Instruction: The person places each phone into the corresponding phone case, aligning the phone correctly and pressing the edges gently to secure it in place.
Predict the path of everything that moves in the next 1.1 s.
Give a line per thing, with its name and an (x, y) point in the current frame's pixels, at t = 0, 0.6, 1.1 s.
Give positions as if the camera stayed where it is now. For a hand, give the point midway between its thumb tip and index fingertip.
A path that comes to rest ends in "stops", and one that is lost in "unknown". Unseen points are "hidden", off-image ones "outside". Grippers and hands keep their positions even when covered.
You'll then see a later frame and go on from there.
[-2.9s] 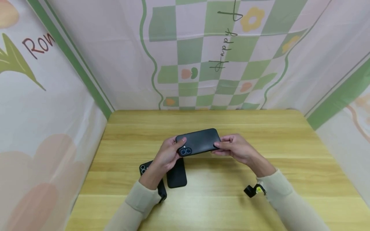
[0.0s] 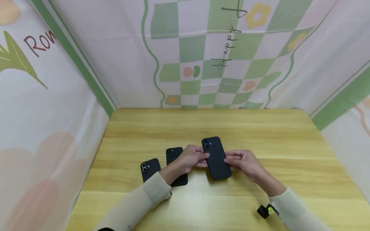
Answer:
black phone in a black case: (216, 158) (220, 164) hidden
right hand: (231, 157) (235, 165) unknown

